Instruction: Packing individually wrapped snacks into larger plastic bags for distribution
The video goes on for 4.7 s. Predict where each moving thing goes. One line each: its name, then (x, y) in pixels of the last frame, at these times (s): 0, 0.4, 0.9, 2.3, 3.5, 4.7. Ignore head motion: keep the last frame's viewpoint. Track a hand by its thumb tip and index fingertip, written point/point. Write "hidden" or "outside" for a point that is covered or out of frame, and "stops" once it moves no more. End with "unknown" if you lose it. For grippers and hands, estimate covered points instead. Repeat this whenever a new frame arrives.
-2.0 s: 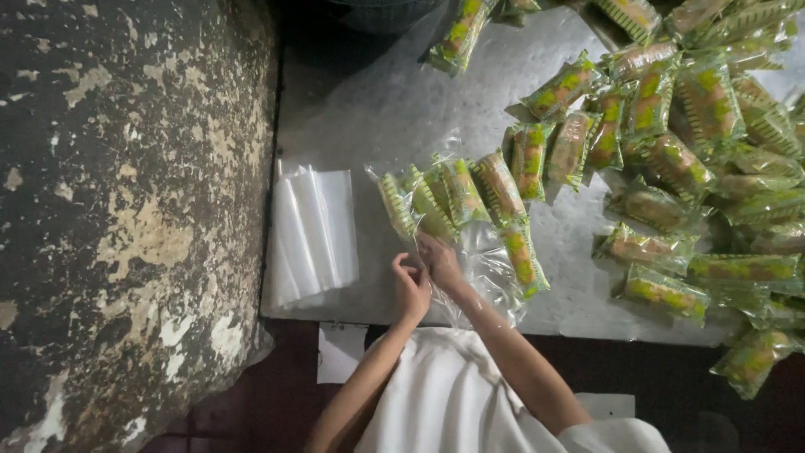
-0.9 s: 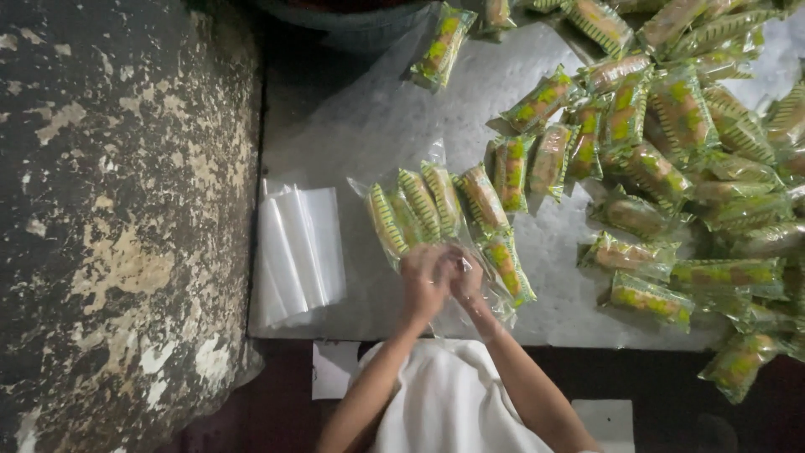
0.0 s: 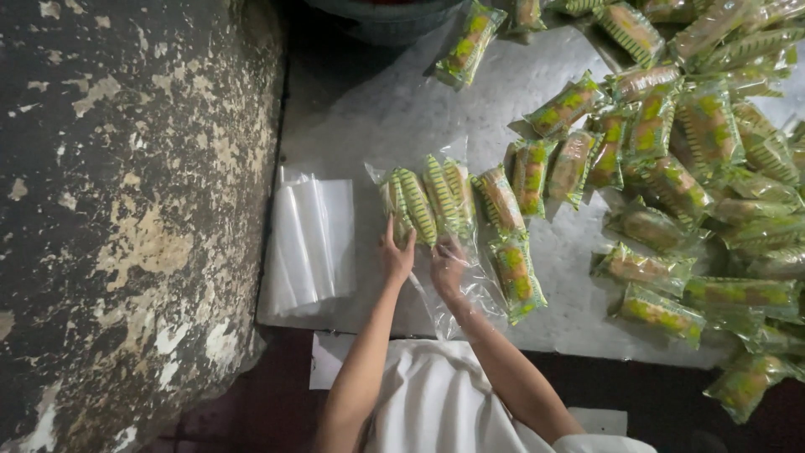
clear plastic bag of snacks: (434, 233) (439, 231) (442, 236) (450, 244) (452, 244) (435, 228)
green wrapped snack: (517, 276) (517, 276) (517, 276) (517, 276) (517, 276) (479, 297)
left hand: (413, 228)/(389, 215) (444, 232)/(430, 211) (479, 262)/(481, 257) (428, 244)/(397, 217) (503, 317)/(501, 312) (447, 241)/(443, 246)
right hand: (430, 246)/(433, 239) (463, 254)/(484, 234) (460, 243)/(481, 225) (444, 276)/(446, 266) (550, 295)/(566, 283) (479, 323)/(495, 303)

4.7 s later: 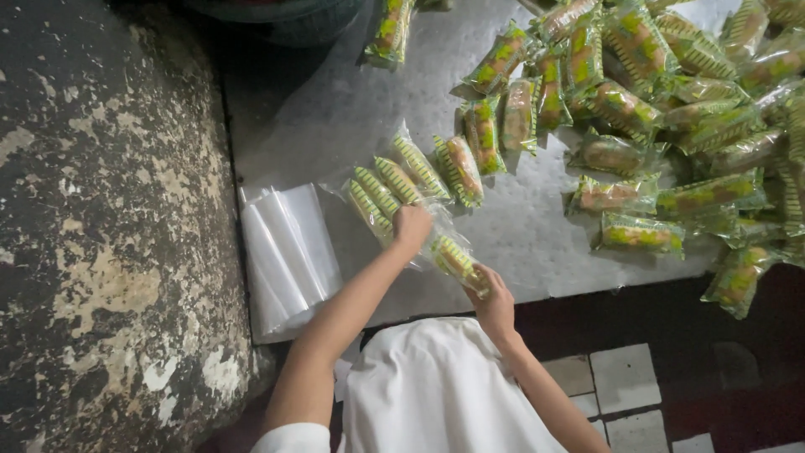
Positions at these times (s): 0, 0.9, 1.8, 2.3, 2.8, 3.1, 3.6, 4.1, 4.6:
clear plastic bag of snacks: (405, 211) (412, 210) (420, 222) (430, 237) (421, 237) (418, 236) (416, 227) (415, 227) (409, 226)
green wrapped snack: (458, 264) (430, 220) hidden hidden hidden hidden hidden hidden hidden
left hand: (419, 220)/(417, 227) (461, 279)/(486, 254) (403, 225)/(384, 222) (402, 232)/(359, 209) (439, 241)/(427, 205) (442, 240)/(432, 205) (418, 239)/(356, 247) (421, 210)/(406, 180) (430, 220)/(423, 188)
right hand: (464, 289)/(475, 266) (437, 251)/(448, 218) (439, 238)/(441, 216) (454, 254)/(453, 218) (437, 248)/(438, 240) (428, 252)/(429, 230) (412, 260)/(415, 252) (437, 237)/(449, 217) (429, 233)/(430, 226)

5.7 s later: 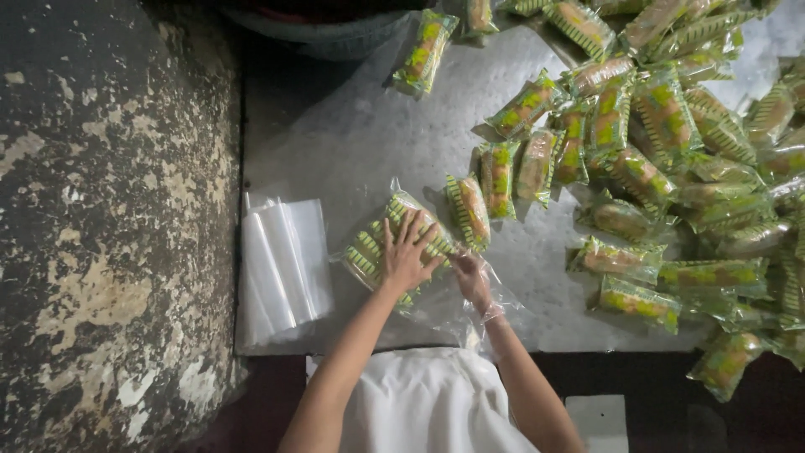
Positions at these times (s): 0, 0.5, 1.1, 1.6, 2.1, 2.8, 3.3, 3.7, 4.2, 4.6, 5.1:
clear plastic bag of snacks: (415, 260) (418, 261) (413, 250) (404, 252) (403, 248) (401, 255) stops
green wrapped snack: (469, 211) (469, 211) (469, 211) (469, 211) (455, 206) (425, 237) (426, 246) (431, 257) (437, 258) (422, 230) (437, 229)
green wrapped snack: (497, 179) (497, 179) (497, 179) (497, 179) (497, 179) (497, 179) (497, 179) (497, 179) (497, 179) (496, 183) (458, 209)
left hand: (445, 256)/(439, 223) (445, 261)/(446, 236) (412, 269)/(350, 263) (388, 256)/(342, 235) (380, 253)/(348, 227) (435, 239)/(418, 235) (429, 220)/(408, 233) (409, 223)/(408, 234) (419, 223)/(413, 227) (426, 203)/(412, 216) (456, 200)/(437, 212)
right hand: (448, 261)/(452, 254) (435, 262)/(432, 254) (404, 280)/(408, 258) (533, 317)/(519, 318) (449, 239)/(471, 208) (446, 272)/(456, 237) (437, 283)/(463, 240) (431, 282)/(442, 252) (437, 280)/(446, 252) (487, 210)/(502, 197) (447, 242)/(479, 219)

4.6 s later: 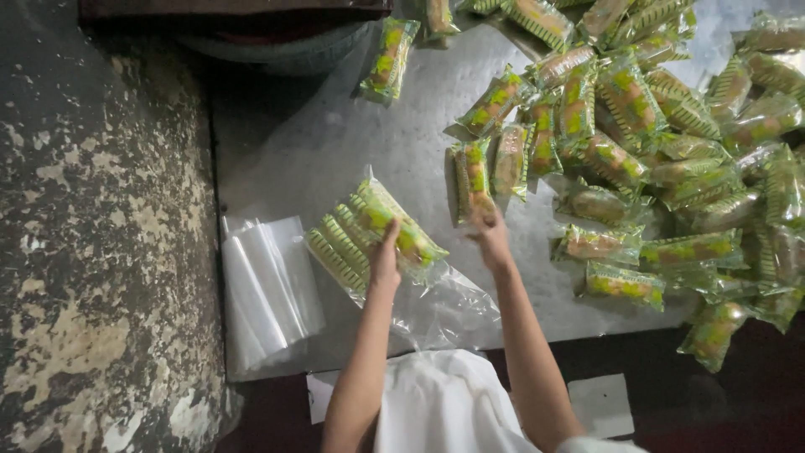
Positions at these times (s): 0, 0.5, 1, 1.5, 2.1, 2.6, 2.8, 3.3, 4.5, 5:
green wrapped snack: (402, 235) (418, 230) (438, 238) (405, 211) (492, 214) (510, 214) (510, 208) (490, 201) hidden hidden
green wrapped snack: (473, 180) (440, 209) (464, 214) (414, 200) (497, 203) (517, 218) (517, 212) (502, 199) hidden hidden
green wrapped snack: (511, 161) (511, 161) (511, 161) (511, 161) (511, 161) (513, 142) (496, 144) (424, 198) (543, 200) (570, 202)
green wrapped snack: (493, 103) (493, 103) (493, 103) (493, 103) (493, 103) (490, 88) (471, 96) (418, 171) stops
left hand: (403, 209)/(392, 222) (433, 203)/(418, 215) (446, 227)/(447, 219) (413, 190)/(402, 213) (496, 172)/(486, 207) (527, 156)/(509, 102) (504, 152)/(481, 110) (430, 213)/(396, 176) (511, 282)/(497, 266) (604, 290)/(609, 248)
right hand: (466, 209)/(480, 194) (431, 244)/(460, 218) (515, 235)/(504, 211) (509, 254)/(528, 211) (475, 257)/(498, 207) (508, 246)/(522, 217) (509, 238)/(521, 210) (517, 232)/(535, 194) (567, 260)/(552, 209) (644, 235)/(601, 200)

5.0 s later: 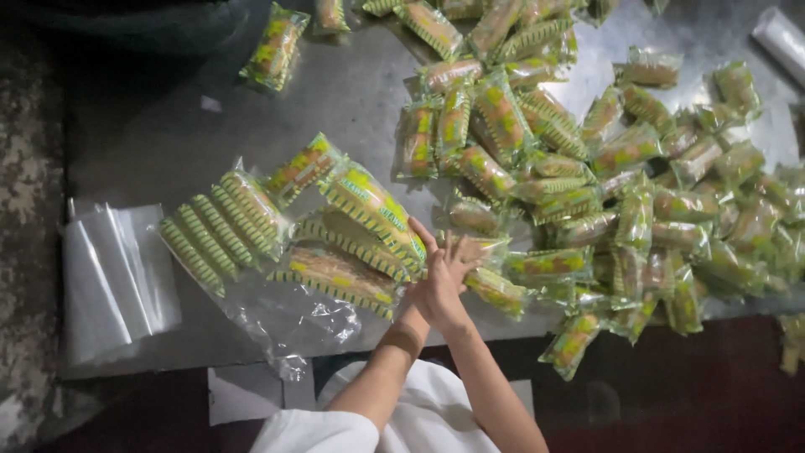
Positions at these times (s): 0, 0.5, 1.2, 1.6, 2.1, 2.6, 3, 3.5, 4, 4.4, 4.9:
clear plastic bag of snacks: (254, 258) (254, 258) (254, 258) (254, 258) (254, 258) (252, 257) (242, 257) (227, 260) (227, 251) (225, 243) (221, 245)
green wrapped snack: (375, 208) (441, 193) hidden hidden hidden hidden hidden hidden hidden hidden hidden
green wrapped snack: (493, 291) (369, 251) (363, 257) (357, 263) (372, 249) (284, 209) stops
bunch of green wrapped snacks: (358, 239) (415, 219) (344, 268) (362, 298) (448, 246) (429, 265) (373, 326) (340, 314) (320, 280) (282, 302) (246, 337)
left hand: (456, 298)/(466, 258) (367, 272)/(348, 225) (299, 347)/(324, 318) (332, 298)/(345, 255) (352, 264)/(356, 236) (333, 359)/(318, 305) (270, 282)/(261, 274) (246, 318)/(250, 312) (276, 337)/(284, 317) (208, 327)/(217, 282) (219, 318)/(244, 296)
right hand: (449, 246)/(431, 210) (499, 233)/(476, 206) (416, 301)/(373, 235) (381, 307)/(382, 300) (497, 271)/(475, 271) (482, 290)/(463, 278) (424, 335)/(407, 326) (373, 350)/(361, 332) (343, 309)/(341, 300) (292, 345)/(301, 347) (266, 367)/(276, 353)

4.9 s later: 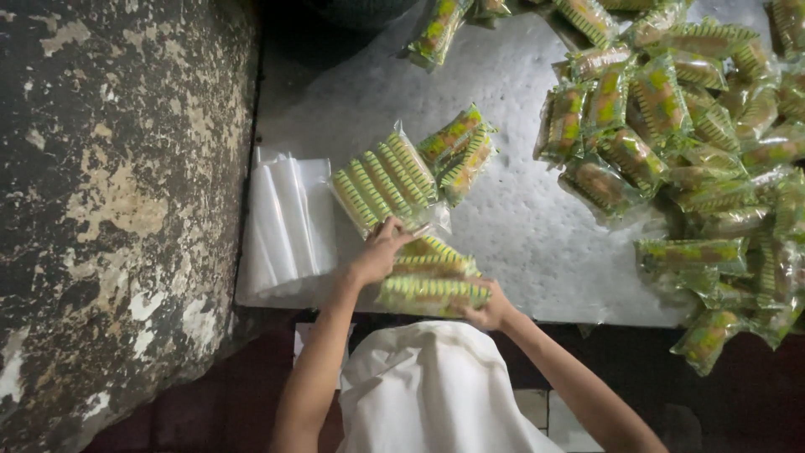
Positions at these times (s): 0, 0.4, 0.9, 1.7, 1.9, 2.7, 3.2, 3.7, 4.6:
bunch of green wrapped snacks: (430, 277) (455, 263) (436, 266) (440, 259) (433, 271) (407, 265) (416, 236) stops
left hand: (390, 262)/(415, 245) (382, 284)/(395, 250) (396, 278)/(386, 233) (389, 255)/(395, 254) (398, 261)/(393, 234) (455, 261)/(447, 242) (463, 277)/(482, 267) (396, 276)/(420, 248) (425, 293)/(425, 244)
right hand: (454, 304)/(454, 295) (488, 274)/(485, 280) (459, 288)/(456, 290) (451, 282)/(457, 276) (443, 304)/(452, 283) (406, 324)/(407, 296) (419, 304)/(422, 288) (423, 310)/(427, 285) (431, 290)/(424, 284)

